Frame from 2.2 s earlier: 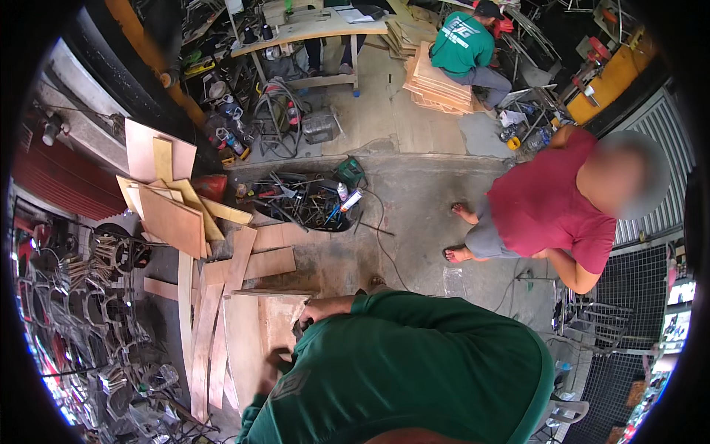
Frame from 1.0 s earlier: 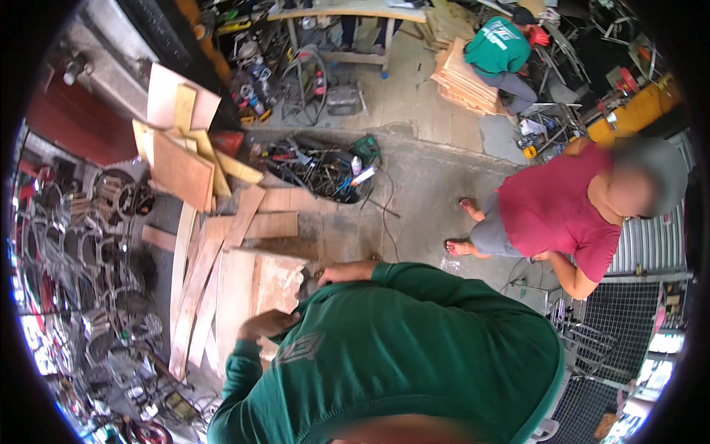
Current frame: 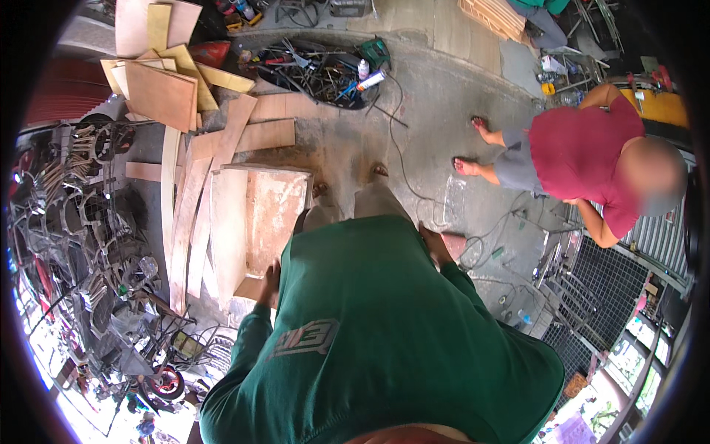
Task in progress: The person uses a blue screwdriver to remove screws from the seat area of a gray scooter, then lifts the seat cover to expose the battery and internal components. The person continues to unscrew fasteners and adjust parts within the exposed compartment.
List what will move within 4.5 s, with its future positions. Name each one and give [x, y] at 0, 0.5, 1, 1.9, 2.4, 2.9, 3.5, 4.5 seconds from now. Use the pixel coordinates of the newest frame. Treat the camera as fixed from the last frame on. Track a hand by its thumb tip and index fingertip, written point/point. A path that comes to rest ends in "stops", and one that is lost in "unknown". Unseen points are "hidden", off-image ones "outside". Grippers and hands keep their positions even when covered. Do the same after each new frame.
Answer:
left hand: [278, 258]/[282, 267] [292, 279]/[297, 288] [289, 234]/[292, 244] [322, 256]/[323, 256] [310, 217]/[318, 216] [332, 157]/[309, 162] [333, 177]/[321, 171] [352, 97]/[352, 90]
right hand: [416, 228]/[416, 235] [452, 266]/[442, 273] [457, 240]/[445, 245] [464, 183]/[459, 195] [466, 153]/[460, 170] [401, 151]/[416, 151] [401, 178]/[411, 168] [372, 148]/[373, 143]

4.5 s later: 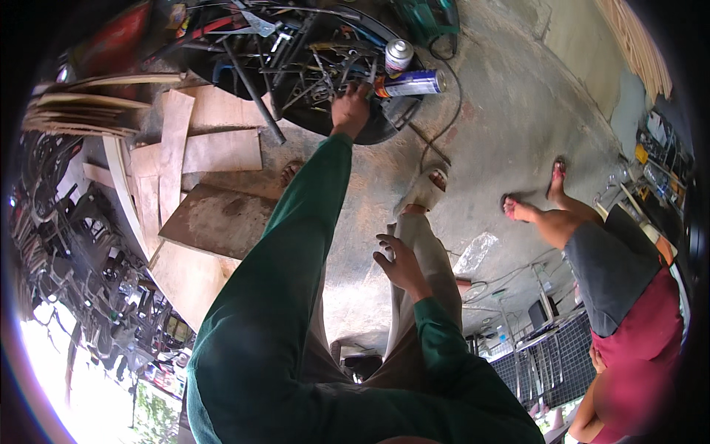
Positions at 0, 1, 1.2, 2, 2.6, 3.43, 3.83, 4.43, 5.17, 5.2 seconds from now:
blue screwdriver: [362, 90] [312, 209] [304, 215] [409, 435] outside outside [314, 442] [280, 419] [210, 380] [208, 381]
left hand: [364, 100]/[367, 83] [296, 214]/[310, 214] [298, 229]/[312, 227] [391, 382]/[390, 352] outside outside [315, 435]/[312, 430] [296, 412]/[296, 409] [202, 432]/[199, 432] [200, 434]/[197, 435]
right hand: [375, 253]/[380, 236] [351, 193]/[346, 190] [328, 150]/[323, 153] [513, 361]/[505, 322] outside outside [316, 432]/[316, 425] [274, 416]/[274, 410] [209, 376]/[209, 371] [207, 373]/[207, 368]

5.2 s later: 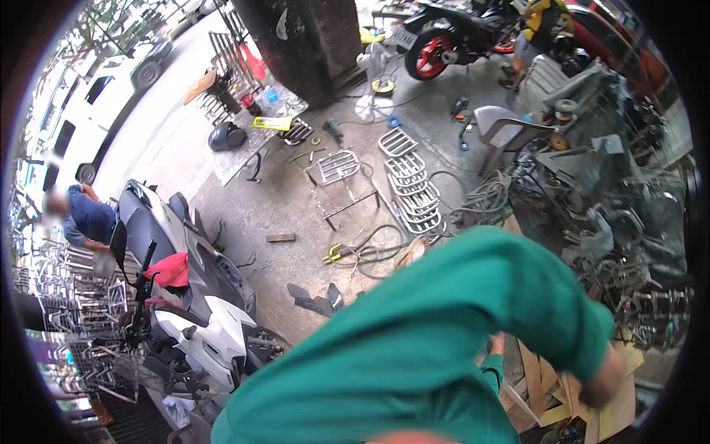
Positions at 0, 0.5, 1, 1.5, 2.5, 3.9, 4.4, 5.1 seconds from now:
blue screwdriver: [483, 324] [491, 186] [486, 66] [480, 11] outside [459, 4] [456, 3] [454, 1]
left hand: [569, 372]/[579, 372] [462, 154]/[468, 153] [403, 96]/[398, 98] [436, 24]/[435, 25] [454, 14]/[454, 15] stops
right hand: [480, 312]/[478, 313] [492, 204]/[495, 201] [490, 63]/[494, 69] [488, 5]/[488, 9] outside [460, 2]/[465, 3] [460, 1]/[459, 1] [457, 1]/[456, 1]

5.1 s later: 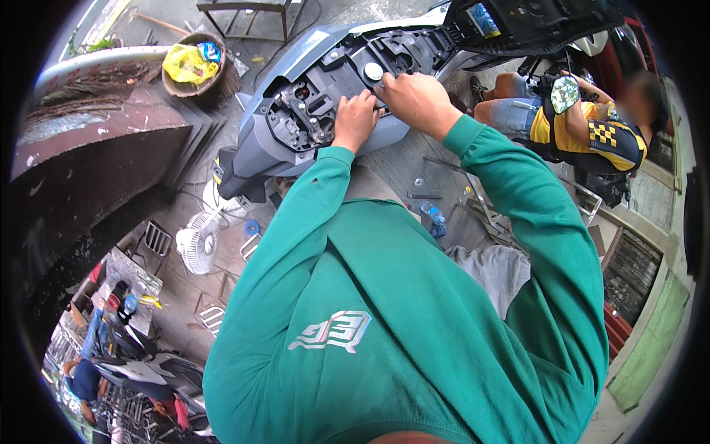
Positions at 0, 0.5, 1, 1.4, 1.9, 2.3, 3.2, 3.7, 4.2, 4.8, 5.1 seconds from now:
blue screwdriver: [383, 98] [386, 102] [381, 106] [390, 100] [389, 102] [393, 98] [428, 81] [410, 62] stops
left hand: [381, 112]/[373, 107] [382, 109]/[375, 100] [377, 110]/[369, 101] [380, 109]/[370, 103] [375, 107]/[366, 104] [375, 106]/[365, 101] [370, 97]/[359, 105] [374, 98]/[361, 103] [370, 98]/[360, 105] [379, 96]/[362, 104] [373, 104]/[359, 110]
right hand: [394, 97]/[392, 94] [386, 95]/[389, 82] [385, 106]/[377, 94] [391, 99]/[387, 86] [391, 100]/[381, 89] [395, 97]/[386, 82] [441, 72]/[444, 65] [419, 50]/[422, 41] stops

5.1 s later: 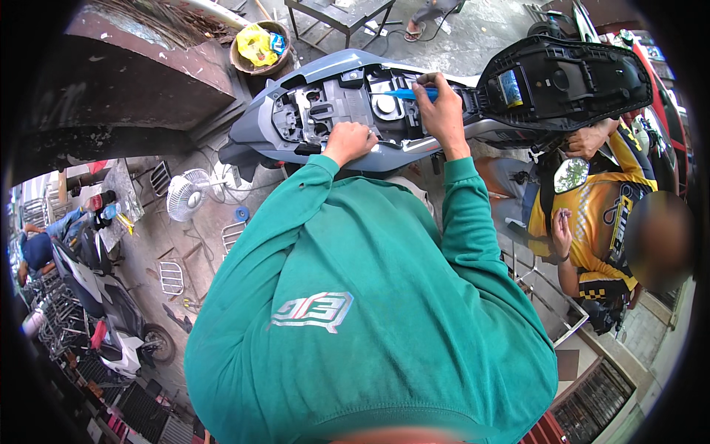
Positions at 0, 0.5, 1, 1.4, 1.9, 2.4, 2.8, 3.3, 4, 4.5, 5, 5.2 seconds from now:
blue screwdriver: [405, 94] [406, 101] [411, 104] [412, 107] [416, 111] stops
left hand: [376, 134]/[362, 136] [379, 134]/[363, 134] [379, 130]/[363, 133] [379, 129]/[364, 131] [372, 136]/[365, 125] [374, 134]/[364, 126] [377, 133]/[364, 127] [370, 127]/[352, 125] [370, 129]/[353, 131] [373, 131]/[361, 132] [377, 130]/[365, 127] [371, 136]/[360, 130]
right hand: [416, 85]/[422, 81] [417, 90]/[424, 86] [423, 95]/[429, 92] [423, 100]/[429, 97] [428, 104]/[433, 101] [432, 111]/[437, 110] stops

